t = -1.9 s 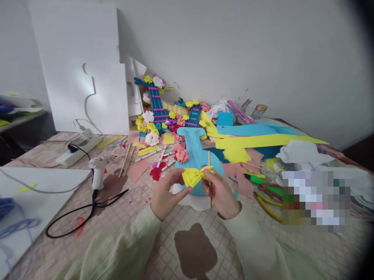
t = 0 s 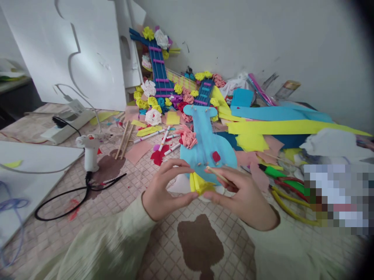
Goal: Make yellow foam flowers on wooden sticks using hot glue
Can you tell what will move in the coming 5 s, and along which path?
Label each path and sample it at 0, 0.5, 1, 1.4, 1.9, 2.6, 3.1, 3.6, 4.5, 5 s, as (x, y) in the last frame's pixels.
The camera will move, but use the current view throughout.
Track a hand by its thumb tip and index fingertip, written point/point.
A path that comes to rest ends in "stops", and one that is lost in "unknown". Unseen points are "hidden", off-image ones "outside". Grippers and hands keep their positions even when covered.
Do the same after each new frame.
yellow folded foam flower: (198, 184) (199, 187) (191, 184) (189, 185) (188, 185) (193, 184) (200, 190) (199, 185) (199, 192) (200, 187)
thin wooden stick: (221, 178) (208, 184) (215, 181) (210, 185) (210, 185) (227, 179) (222, 181) (214, 182) (213, 186) (214, 183)
left hand: (196, 194)/(197, 174) (196, 203)/(198, 178) (194, 197)/(196, 174) (194, 195)/(198, 176) (193, 191)/(199, 178) (190, 188)/(190, 167) (199, 201)/(202, 176) (197, 195)/(198, 174) (197, 201)/(202, 180) (194, 192)/(194, 173)
right hand: (206, 193)/(203, 174) (195, 206)/(194, 188) (209, 190)/(200, 180) (210, 186)/(207, 185) (209, 185)/(208, 186) (213, 186)/(210, 184) (208, 188)/(207, 189) (203, 191)/(207, 188) (203, 193)/(202, 189) (217, 180)/(219, 187)

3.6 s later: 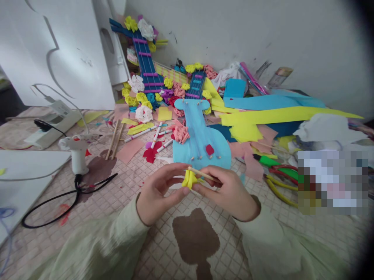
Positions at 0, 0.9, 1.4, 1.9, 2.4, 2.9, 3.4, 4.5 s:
left hand: (187, 190)/(187, 168) (189, 196)/(193, 175) (186, 187)/(185, 168) (184, 191)/(186, 174) (186, 189)/(186, 173) (184, 190)/(188, 172) stops
right hand: (194, 185)/(199, 183) (195, 187)/(194, 184) (208, 173)/(211, 181) (208, 173)/(209, 177) (202, 180)/(209, 187) (204, 175)/(213, 186) (202, 180)/(210, 187) (204, 177)/(212, 186)

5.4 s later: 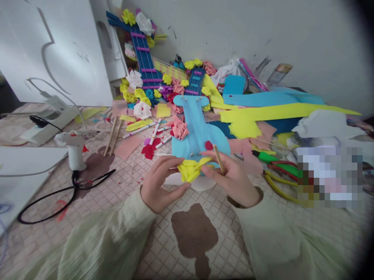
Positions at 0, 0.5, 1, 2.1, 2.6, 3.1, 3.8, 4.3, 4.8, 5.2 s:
yellow folded foam flower: (191, 170) (203, 192) (186, 166) (187, 167) (184, 168) (183, 169) (183, 172) (196, 187) (192, 186) (190, 186)
thin wooden stick: (219, 160) (211, 162) (208, 166) (202, 173) (205, 170) (201, 176) (207, 166) (203, 171) (196, 178) (194, 173)
left hand: (186, 186)/(186, 162) (195, 214)/(203, 180) (187, 183)/(186, 167) (187, 180)/(186, 167) (186, 181)/(185, 165) (182, 180)/(182, 171) (182, 181)/(181, 158) (194, 192)/(193, 168) (194, 192)/(190, 179) (190, 185)/(184, 174)
right hand: (205, 167)/(204, 155) (208, 183)/(200, 156) (210, 167)/(207, 169) (200, 174)/(204, 179) (203, 171)/(208, 181) (198, 175)/(210, 186) (204, 166)/(203, 168) (195, 179)/(192, 171) (191, 185)/(193, 176) (195, 181)/(195, 175)

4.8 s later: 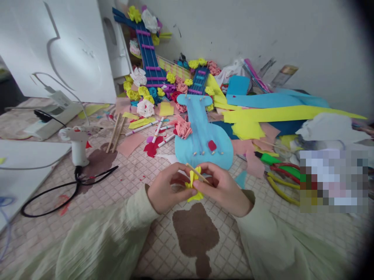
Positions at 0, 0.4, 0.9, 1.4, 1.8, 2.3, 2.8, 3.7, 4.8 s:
yellow folded foam flower: (195, 185) (192, 184) (185, 172) (188, 178) (189, 180) (189, 184) (187, 177) (190, 179) (192, 185)
thin wooden stick: (200, 176) (199, 171) (214, 162) (228, 209) (228, 209) (228, 209) hidden hidden hidden
left hand: (197, 191)/(193, 178) (193, 184)/(187, 172) (186, 175)/(181, 160) (189, 184)/(186, 162) (189, 186)/(186, 152) (192, 191)/(190, 158) (190, 185)/(190, 173) (189, 189)/(192, 176) (196, 187)/(190, 187)
right hand: (194, 183)/(196, 175) (198, 180)/(197, 174) (214, 164)/(211, 174) (223, 170)/(217, 163) (215, 181)/(213, 170) (212, 180)/(209, 166) (191, 181)/(187, 173) (197, 185)/(195, 184) (194, 179)/(192, 179)

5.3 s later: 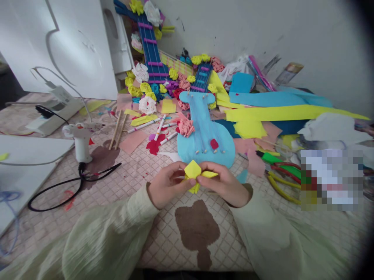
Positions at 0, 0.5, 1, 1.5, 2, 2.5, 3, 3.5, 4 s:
left hand: (198, 182)/(192, 178) (200, 192)/(194, 181) (199, 194)/(191, 185) (197, 187)/(191, 181) (196, 179)/(188, 176) (194, 177)/(189, 175) (194, 176)/(189, 177) (196, 177)/(194, 178) (193, 174)/(192, 175)
right hand: (197, 179)/(197, 177) (198, 180)/(197, 180) (197, 183)/(193, 182) (197, 176)/(195, 177) (197, 179)/(198, 176) (195, 179)/(197, 175) (195, 180)/(197, 173) (198, 178)/(198, 170) (237, 189)/(232, 189)

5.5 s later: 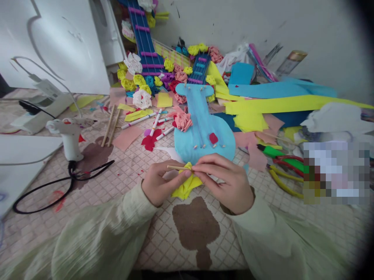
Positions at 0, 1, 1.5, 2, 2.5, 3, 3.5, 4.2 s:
yellow folded foam flower: (186, 183) (188, 188) (187, 186) (186, 184) (189, 174) (188, 173) (188, 167) (189, 169)
left hand: (188, 174)/(191, 172) (191, 180)/(193, 180) (191, 179)/(194, 176) (190, 179)/(191, 174) (189, 177)/(192, 172) (188, 176)/(189, 161) (193, 179)/(191, 173) (186, 173)/(190, 171)
right hand: (201, 172)/(190, 171) (198, 173)/(195, 174) (199, 173)/(196, 174) (197, 173)/(196, 170) (198, 173)/(198, 170) (198, 170)/(198, 162) (200, 169)/(199, 162) (198, 169)/(196, 163)

